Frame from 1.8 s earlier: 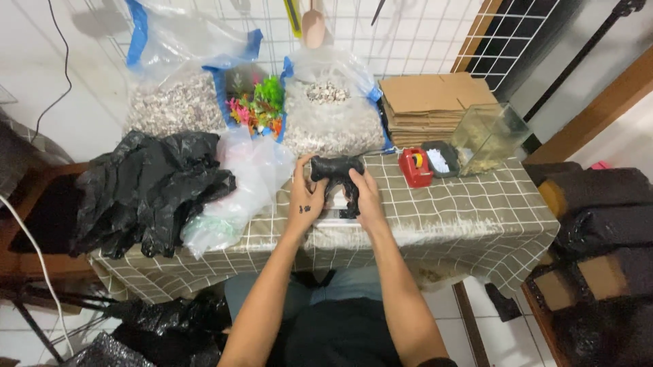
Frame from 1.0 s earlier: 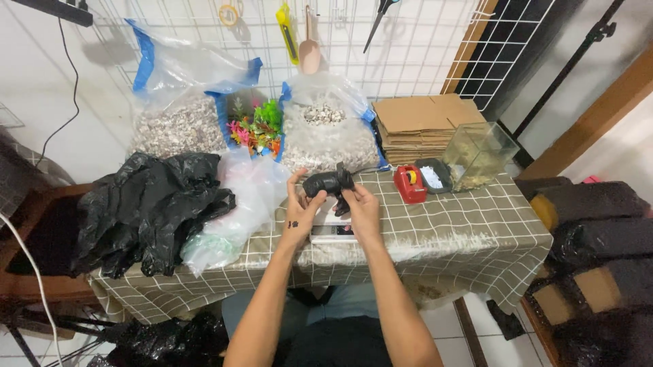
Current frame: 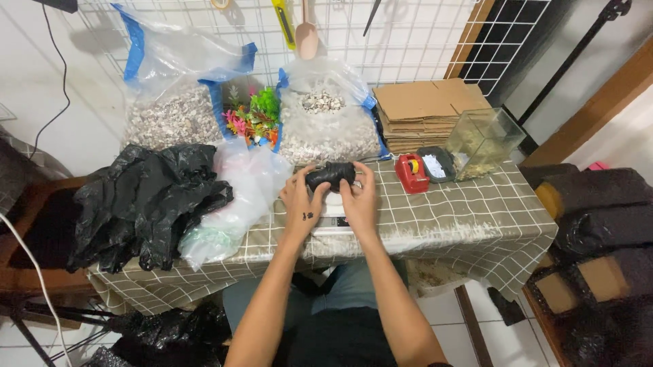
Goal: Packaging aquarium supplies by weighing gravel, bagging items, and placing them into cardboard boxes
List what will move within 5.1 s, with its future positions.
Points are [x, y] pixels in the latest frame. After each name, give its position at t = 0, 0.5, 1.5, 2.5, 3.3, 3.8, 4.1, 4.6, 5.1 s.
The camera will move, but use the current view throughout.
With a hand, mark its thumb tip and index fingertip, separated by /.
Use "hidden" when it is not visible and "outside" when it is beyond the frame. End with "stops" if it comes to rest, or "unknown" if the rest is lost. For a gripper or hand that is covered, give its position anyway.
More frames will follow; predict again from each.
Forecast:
brown cardboard box: [431, 100] [431, 100] [396, 105] [333, 142] [347, 141] [352, 149] [346, 149] [338, 146] [332, 147]
left hand: [329, 183]/[315, 169] [341, 178]/[341, 158] [321, 141]/[328, 139] [266, 154]/[259, 144] [292, 179]/[281, 149] [294, 180]/[296, 168] [300, 179]/[285, 155] [313, 171]/[278, 141] [318, 177]/[313, 166]
right hand: [344, 184]/[358, 162] [358, 169]/[363, 162] [374, 138]/[377, 131] [376, 154]/[407, 133] [391, 165]/[399, 144] [410, 171]/[408, 151] [400, 168]/[400, 148] [402, 177]/[394, 145] [375, 186]/[382, 144]

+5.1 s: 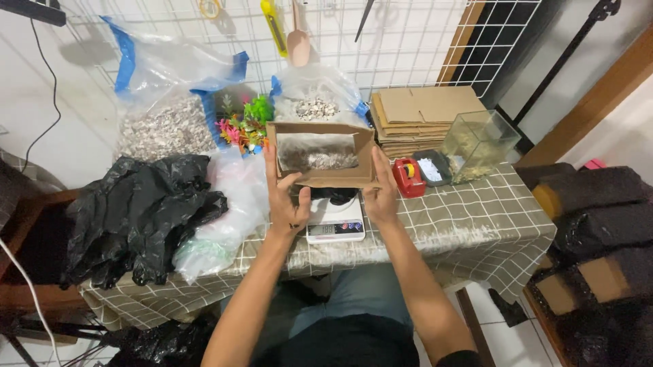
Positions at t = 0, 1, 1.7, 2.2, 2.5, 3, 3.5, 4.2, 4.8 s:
brown cardboard box: [321, 155] [329, 161] [329, 162] [335, 160] [336, 164] [334, 165] [325, 169] [313, 195] [327, 212]
left hand: [308, 186]/[303, 175] [295, 173]/[264, 154] [299, 172]/[295, 159] [297, 175]/[284, 157] [304, 190]/[294, 170] [282, 190]/[268, 160] [264, 190]/[260, 171] [254, 191]/[260, 178] [266, 208]/[267, 181]
right hand: [367, 193]/[373, 150] [354, 174]/[386, 146] [366, 170]/[380, 149] [374, 168]/[366, 173] [387, 176]/[391, 158] [374, 191]/[378, 173] [351, 215]/[383, 163] [371, 208]/[355, 185] [366, 195]/[371, 164]

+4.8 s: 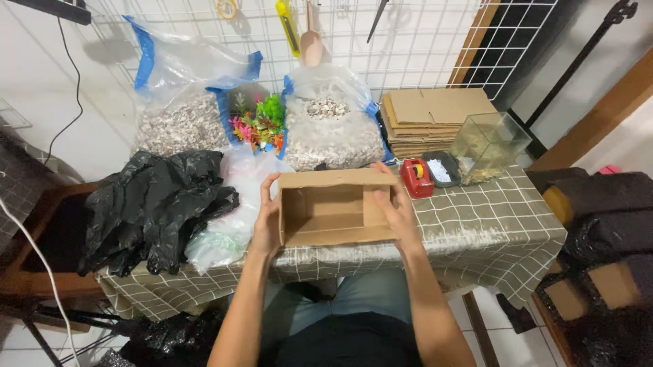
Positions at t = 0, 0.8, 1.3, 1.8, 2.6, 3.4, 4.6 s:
brown cardboard box: [336, 208] [331, 204] [329, 204] [317, 179] [313, 178] [326, 172] [323, 165]
left hand: [276, 203]/[277, 176] [288, 190]/[292, 183] [281, 206]/[295, 179] [316, 203]/[269, 175] [302, 188]/[277, 158] [297, 216]/[298, 190] [305, 218]/[314, 208]
right hand: [375, 192]/[380, 162] [372, 196]/[372, 169] [363, 190]/[369, 168] [348, 196]/[363, 188] [318, 219]/[342, 177] [336, 209]/[338, 182] [380, 205]/[380, 174]

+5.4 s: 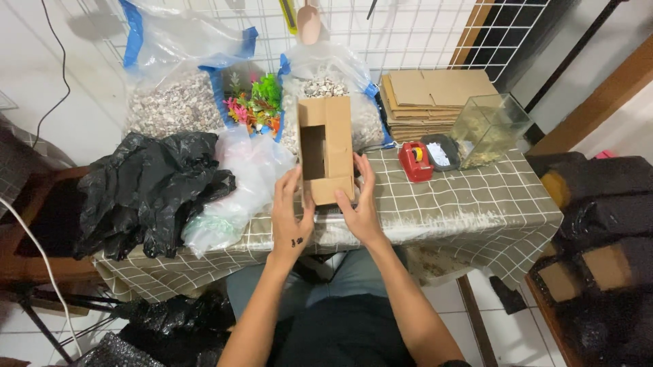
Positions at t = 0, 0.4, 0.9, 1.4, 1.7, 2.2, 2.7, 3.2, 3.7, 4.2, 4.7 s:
brown cardboard box: [326, 152] [321, 163] [335, 189] [337, 188] [336, 188] [338, 187] [331, 184] stops
left hand: [309, 194]/[299, 165] [324, 191]/[318, 185] [344, 178]/[316, 134] [337, 176]/[323, 140] [335, 181]/[318, 134] [337, 181]/[340, 131] [326, 180]/[322, 130] [320, 177]/[319, 131] [319, 169]/[328, 142] [337, 177]/[336, 148] [310, 160]/[301, 148]
right hand: [336, 190]/[363, 155] [333, 202]/[350, 165] [348, 158]/[351, 128] [336, 159]/[333, 129] [336, 170]/[330, 131] [335, 161]/[340, 133] [334, 149]/[339, 138] [328, 142]/[332, 132] [341, 138]/[338, 132] [335, 141]/[331, 136] [327, 148]/[324, 145]

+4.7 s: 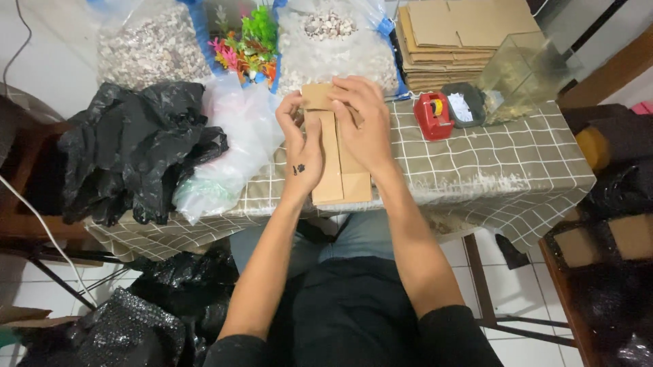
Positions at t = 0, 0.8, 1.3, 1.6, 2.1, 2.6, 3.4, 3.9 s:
brown cardboard box: [337, 145] [298, 133] [341, 115] [322, 118] [318, 138] [316, 155] [303, 134] [314, 139]
left hand: [312, 115]/[302, 100] [242, 115]/[220, 95] [255, 130]/[261, 119] [257, 133]/[253, 100] [260, 139]/[255, 110] [260, 129]/[254, 134] [279, 144]/[261, 96] [282, 151]/[267, 106]
right hand: [332, 100]/[329, 97] [390, 122]/[380, 110] [385, 135]/[414, 98] [360, 151]/[370, 126] [382, 120]/[374, 122] [351, 165]/[363, 110] [339, 143]/[352, 94] [407, 126]/[410, 99]

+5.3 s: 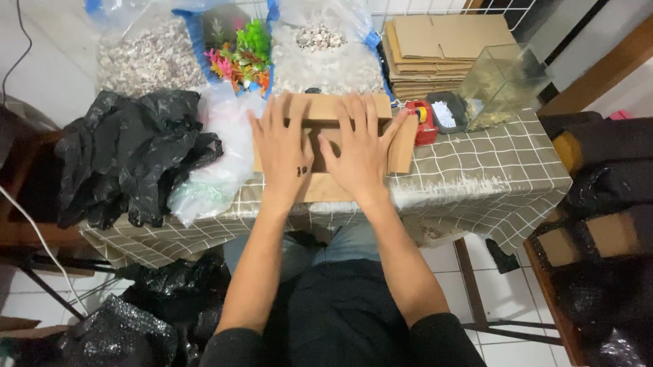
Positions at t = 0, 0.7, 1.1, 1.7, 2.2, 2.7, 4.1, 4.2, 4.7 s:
black plastic-wrapped bundle: [313, 91] [313, 91] [313, 91] [330, 117] [375, 112] [353, 123] [331, 127] [334, 129] [342, 131]
brown cardboard box: [332, 148] [330, 153] [278, 111] [255, 108] [283, 119] [350, 129] [345, 120] stops
left hand: [298, 128]/[310, 101] [281, 149]/[281, 99] [236, 136]/[198, 97] [222, 137]/[184, 107] [221, 121]/[205, 98] [301, 108]/[297, 80] [338, 137]/[328, 117] [336, 136]/[328, 123] [330, 137]/[327, 131]
right hand: [321, 137]/[337, 104] [358, 140]/[361, 110] [385, 107]/[382, 96] [334, 126]/[346, 111] [380, 123]/[386, 115] [372, 135]/[371, 107] [340, 130]/[333, 121] [342, 132]/[333, 123] [345, 124]/[342, 124]

